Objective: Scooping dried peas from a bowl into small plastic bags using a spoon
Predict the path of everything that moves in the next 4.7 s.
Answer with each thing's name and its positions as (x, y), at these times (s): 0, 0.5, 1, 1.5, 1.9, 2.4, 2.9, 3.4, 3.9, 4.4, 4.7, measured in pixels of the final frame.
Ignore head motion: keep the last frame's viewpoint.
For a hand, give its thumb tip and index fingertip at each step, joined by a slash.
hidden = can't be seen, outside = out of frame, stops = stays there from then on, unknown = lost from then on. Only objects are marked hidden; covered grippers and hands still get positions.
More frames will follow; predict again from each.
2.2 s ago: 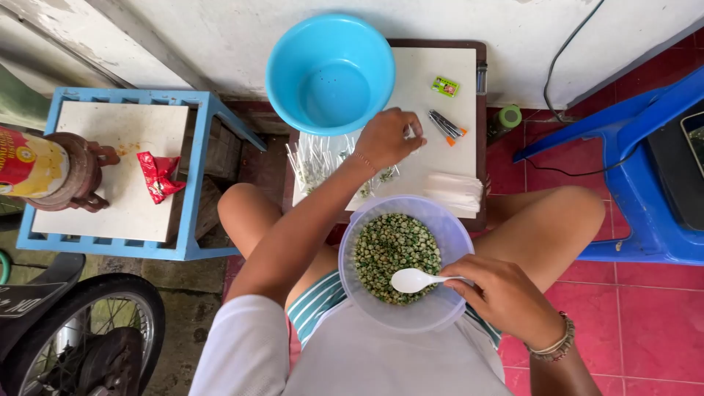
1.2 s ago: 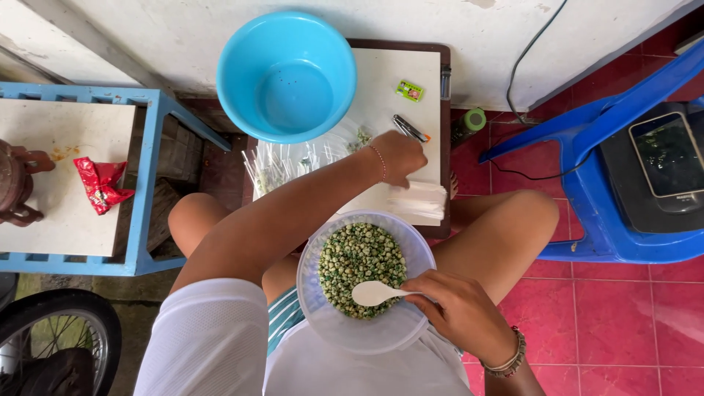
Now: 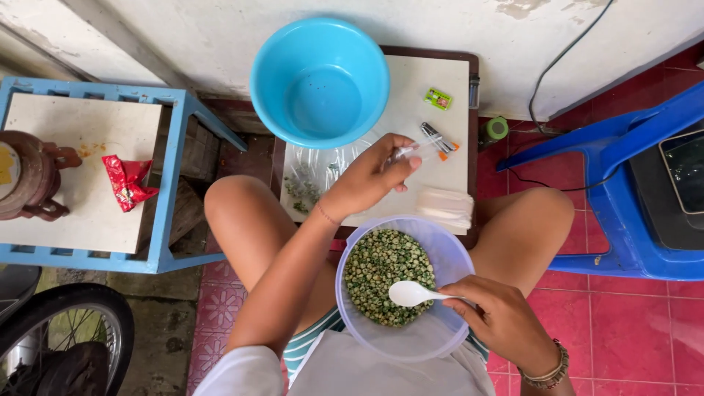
white plastic spoon: (415, 294) (416, 301) (399, 297) (388, 257) (388, 255) (392, 257) (376, 264) (393, 266) (387, 267) (414, 292) (454, 264)
small clear plastic bag: (418, 150) (357, 206) (357, 247) (343, 256) (360, 258) (368, 257) (388, 254) (380, 257) (386, 252) (375, 263) (385, 269)
left hand: (415, 159)/(415, 150) (359, 193)/(382, 208) (369, 244)/(369, 234) (371, 252)/(344, 246) (367, 249)/(350, 227) (371, 256)/(365, 250) (386, 268)/(355, 258) (377, 268)/(371, 260) (380, 256)/(363, 247) (386, 258)/(371, 258) (392, 267)/(381, 263)
right hand: (446, 303)/(439, 294) (447, 311)/(440, 303) (427, 299)/(431, 298) (420, 256)/(411, 255) (416, 259)/(408, 255) (417, 258)/(419, 262) (410, 260)/(411, 267) (401, 254)/(408, 266) (418, 262)/(407, 265) (460, 299)/(435, 299) (519, 275)/(482, 260)

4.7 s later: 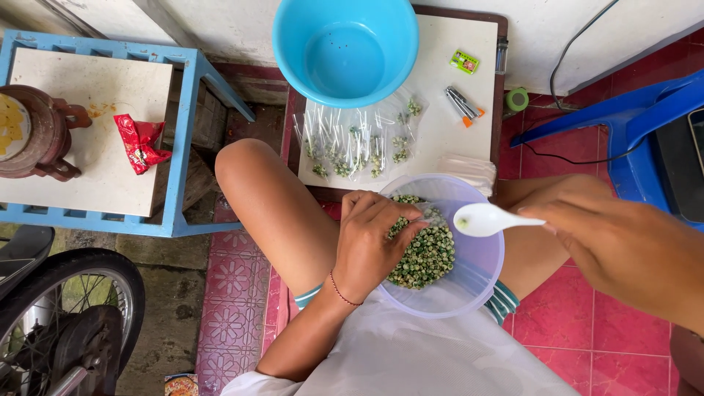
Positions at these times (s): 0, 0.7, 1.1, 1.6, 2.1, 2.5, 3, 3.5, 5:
white plastic spoon: (491, 220) (471, 199) (513, 210) (414, 238) (407, 244) (406, 242) hidden hidden hidden
small clear plastic bag: (431, 217) (440, 214) (427, 204) (419, 201) stops
left hand: (428, 221)/(417, 217) (436, 224)/(420, 219) (425, 216)/(411, 214) (418, 207)/(405, 203) stops
right hand: (560, 229)/(521, 215) (556, 219)/(507, 189) (571, 219)/(546, 210) (433, 234)/(438, 237) (428, 233)/(431, 242) (432, 229)/(429, 241) (417, 232)/(409, 216) (414, 241)/(407, 242) (414, 242)/(413, 242)

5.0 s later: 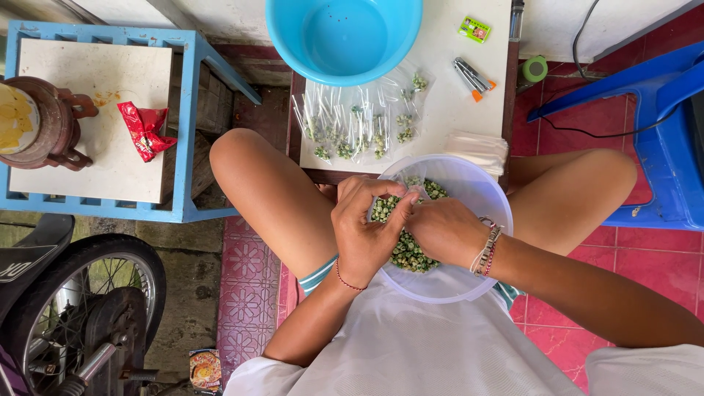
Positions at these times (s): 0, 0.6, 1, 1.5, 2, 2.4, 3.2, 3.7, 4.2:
white plastic spoon: hidden (417, 239) (480, 212) (464, 168) (444, 235) (405, 232) (417, 227) (421, 228) (438, 225)
small clear plastic bag: (414, 185) (417, 184) (430, 193) (432, 190) (420, 181) stops
left hand: (417, 193)/(403, 188) (419, 195)/(403, 189) (431, 200)/(412, 201) (433, 202)/(415, 198) (419, 193)/(407, 192) (416, 191)/(404, 187) stops
right hand: (419, 225)/(418, 226) (446, 234)/(453, 237) (527, 216)/(503, 210) (514, 174)/(504, 169) (493, 230)/(474, 241) (430, 226)/(426, 236) (440, 221)/(444, 233) (445, 223)/(448, 236) (461, 218)/(466, 232)

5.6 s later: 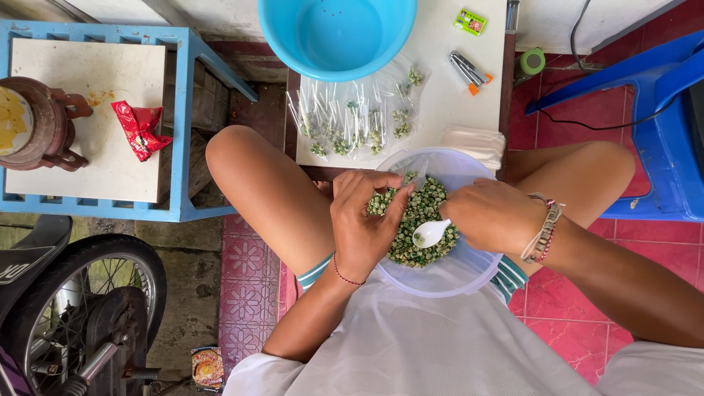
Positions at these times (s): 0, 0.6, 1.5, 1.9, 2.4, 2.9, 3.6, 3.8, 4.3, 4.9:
white plastic spoon: (432, 232) (423, 210) (380, 204) (374, 208) (407, 222) (480, 177) (500, 178) (449, 235) (402, 209) (405, 194)
right hand: (467, 225)/(465, 226) (448, 201)/(450, 210) (407, 202)/(401, 194) (404, 204)/(399, 198) (436, 212)/(435, 224) (538, 177)/(505, 166) (547, 183)/(547, 192) (492, 226)/(486, 241) (419, 206)/(414, 202) (421, 195)/(427, 201)

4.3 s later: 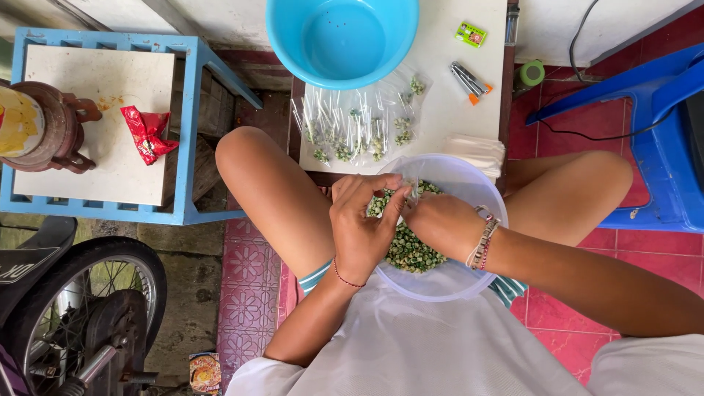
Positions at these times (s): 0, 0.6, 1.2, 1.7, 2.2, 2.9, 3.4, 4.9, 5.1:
white plastic spoon: (403, 216) (405, 201) (382, 205) (385, 205) (384, 206) (384, 210) (404, 216) (407, 222) (419, 234)
right hand: (419, 212)/(414, 208) (421, 202)/(427, 208) (415, 210)/(409, 206) (414, 208)/(418, 214) (416, 211)/(410, 205) (412, 208)/(417, 215) (410, 207)/(424, 217) (436, 218)/(427, 223) (459, 227)/(446, 234)

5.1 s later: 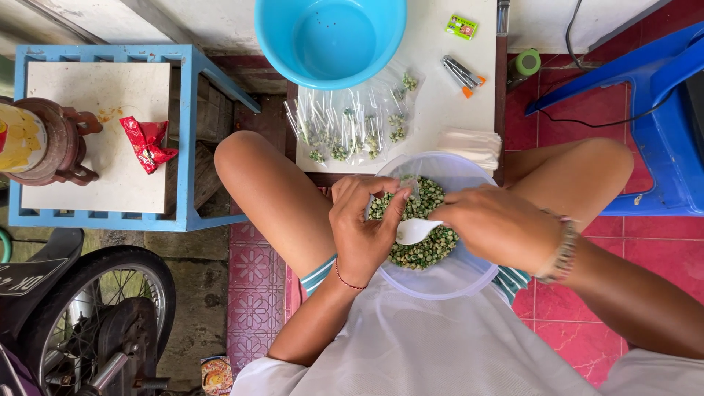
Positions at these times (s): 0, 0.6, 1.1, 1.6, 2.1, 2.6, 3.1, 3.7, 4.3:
white plastic spoon: (416, 230) (463, 156) (483, 202) (381, 199) (381, 198) (379, 199) (377, 201) (414, 224) (454, 160)
small clear plastic bag: (408, 184) (422, 188) (406, 183) (394, 184) (396, 183) (396, 183) (397, 183) (402, 183) (418, 186)
left hand: (408, 189)/(397, 187) (423, 197)/(408, 194) (403, 187)/(394, 188) (396, 189)/(386, 186) (398, 190)/(388, 187) (397, 189)/(389, 188) (398, 190)/(389, 190) (401, 189)/(391, 186) (419, 197)/(407, 191)
right hand: (455, 221)/(443, 229) (542, 165)/(493, 146) (562, 196)/(539, 222) (408, 192)/(414, 202) (406, 193)/(412, 202) (400, 196)/(412, 200) (403, 195)/(409, 191) (459, 217)/(441, 217) (531, 153)/(510, 165)

